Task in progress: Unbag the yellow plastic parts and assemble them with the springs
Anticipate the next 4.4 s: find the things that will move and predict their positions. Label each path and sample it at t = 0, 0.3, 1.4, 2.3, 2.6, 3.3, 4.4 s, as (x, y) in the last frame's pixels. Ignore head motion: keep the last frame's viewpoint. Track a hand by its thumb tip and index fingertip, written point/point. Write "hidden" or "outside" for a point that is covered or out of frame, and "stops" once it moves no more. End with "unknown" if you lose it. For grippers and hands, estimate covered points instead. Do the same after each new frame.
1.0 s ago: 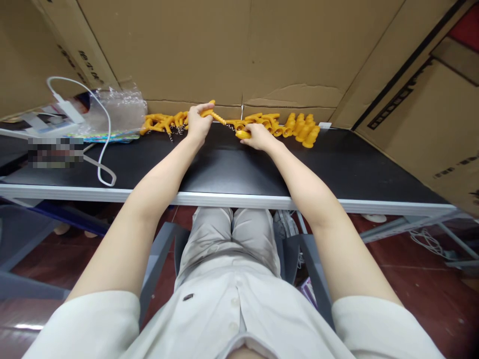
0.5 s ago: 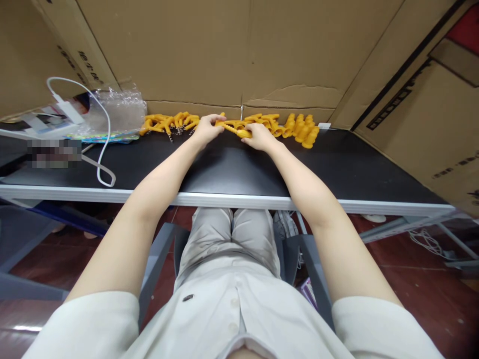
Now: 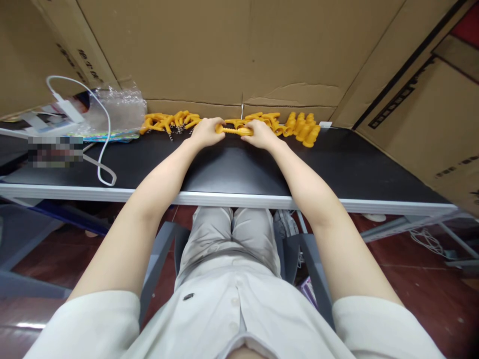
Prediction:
yellow T-handle with metal spiral: (227, 131) (225, 128) (225, 125) stops
yellow plastic corkscrew sleeve: (245, 132) (244, 128) (245, 125) stops
right hand: (242, 139)/(240, 133) (243, 138)/(243, 123) (243, 122)/(248, 126) (241, 108)/(248, 127) (245, 99)/(247, 127) (248, 99)/(244, 127) (241, 105)/(245, 124)

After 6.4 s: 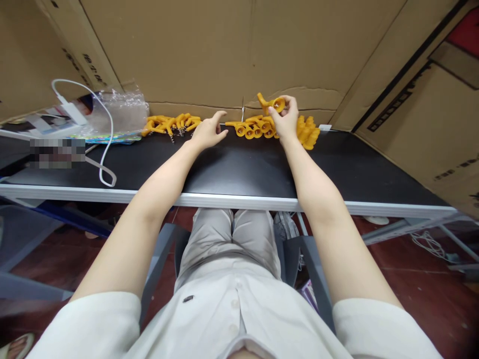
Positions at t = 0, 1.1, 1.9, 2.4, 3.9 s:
yellow T-handle with metal spiral: (264, 103) (269, 119) stops
yellow plastic corkscrew sleeve: (278, 105) (268, 126) (268, 126) (268, 126) hidden
left hand: (223, 133)/(226, 115) (225, 135)/(228, 125) (226, 136)/(230, 127) (226, 136)/(229, 128) (183, 122)/(162, 128)
right hand: (263, 104)/(268, 99) (253, 138)/(253, 114) (252, 130)/(252, 117) (290, 129)/(293, 113) (244, 135)/(240, 128)

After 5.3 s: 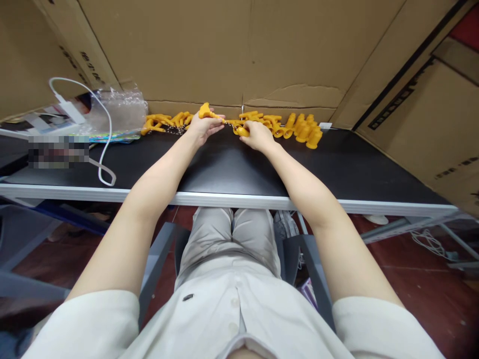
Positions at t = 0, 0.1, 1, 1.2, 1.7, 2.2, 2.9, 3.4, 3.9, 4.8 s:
yellow T-handle with metal spiral: (211, 114) (212, 115) (222, 126) (220, 124) (223, 123) stops
yellow plastic corkscrew sleeve: (244, 131) (244, 131) (241, 125) stops
left hand: (222, 123)/(215, 107) (224, 123)/(217, 108) (216, 136)/(218, 125) (216, 134)/(218, 122) (218, 133)/(220, 118) (218, 135)/(220, 119) (220, 131)/(220, 117) (219, 130)/(220, 114) (219, 131)/(220, 119) (223, 129)/(223, 116)
right hand: (241, 138)/(241, 133) (240, 137)/(240, 132) (237, 134)/(234, 119) (239, 132)/(238, 117) (239, 106)/(246, 129) (238, 116)/(246, 128) (240, 119)/(248, 122) (241, 103)/(247, 127) (240, 120)/(246, 124) (237, 110)/(245, 126)

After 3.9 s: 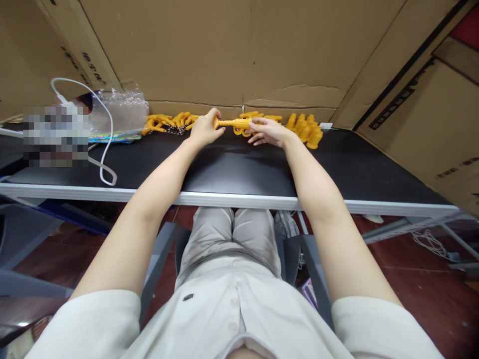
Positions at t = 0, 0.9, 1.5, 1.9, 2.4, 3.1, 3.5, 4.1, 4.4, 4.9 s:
yellow T-handle with metal spiral: (225, 123) (225, 124) (225, 126) (226, 126) (227, 123) (229, 123) (255, 103) (246, 103) (244, 113) (244, 114)
yellow plastic corkscrew sleeve: (242, 124) (242, 125) (243, 126) (244, 126) (245, 125) (247, 127) (272, 110) (254, 116) (248, 120) (248, 122)
left hand: (220, 131)/(220, 120) (224, 129)/(224, 117) (222, 133)/(222, 125) (223, 134)/(224, 125) (223, 131)/(226, 116) (226, 136)/(230, 113) (226, 138)/(230, 123) (227, 139)/(232, 129) (227, 139)/(231, 136) (228, 140)/(231, 139)
right hand: (241, 120)/(247, 124) (238, 110)/(246, 126) (237, 134)/(239, 126) (241, 132)/(240, 125) (236, 134)/(243, 130) (236, 126)/(248, 127) (266, 95)/(270, 104) (248, 120)/(245, 105) (245, 122)/(239, 114) (256, 117)/(256, 104)

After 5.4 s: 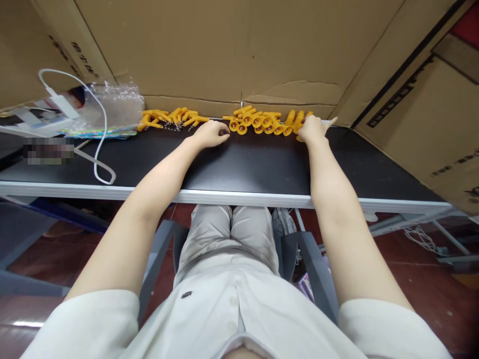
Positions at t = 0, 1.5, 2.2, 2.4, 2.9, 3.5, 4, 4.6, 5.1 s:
yellow T-handle with metal spiral: hidden hidden (195, 128) (200, 127) (202, 128) (207, 126) (215, 125) (219, 131) (224, 129)
yellow plastic corkscrew sleeve: hidden (261, 136) (261, 136) (259, 135) (253, 132) (253, 133) (248, 131) (246, 128) (245, 127)
left hand: (226, 138)/(229, 136) (187, 104)/(171, 121) (194, 95)/(184, 103) (201, 99)/(191, 104) (204, 112)/(198, 118) (215, 119)/(207, 126) (216, 132)/(214, 132) (221, 135)/(216, 137) (224, 135)/(222, 133)
right hand: (296, 125)/(295, 125) (256, 144)/(262, 137) (257, 144)/(262, 138) (255, 144)/(260, 137) (251, 142)/(251, 133) (250, 141)/(250, 133) (246, 139)/(247, 133) (246, 135)/(243, 127) (241, 135)/(240, 127)

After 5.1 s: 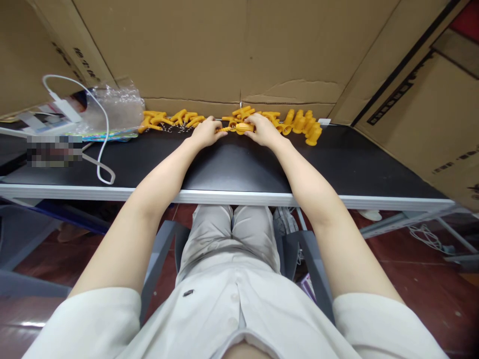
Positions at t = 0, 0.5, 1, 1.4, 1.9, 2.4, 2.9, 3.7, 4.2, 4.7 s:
yellow T-handle with metal spiral: (224, 130) (225, 127) (222, 122) (225, 121) stops
left hand: (224, 135)/(221, 133) (223, 132)/(222, 123) (215, 129)/(219, 118) (217, 127)/(221, 119) (216, 127)/(219, 118) (218, 127)/(222, 116) stops
right hand: (241, 135)/(239, 127) (236, 133)/(239, 124) (239, 128)/(248, 122) (245, 101)/(246, 126) (239, 112)/(249, 124) (244, 98)/(245, 125) (245, 98)/(245, 125) (240, 116)/(247, 120) (243, 101)/(247, 123) (246, 98)/(248, 127)

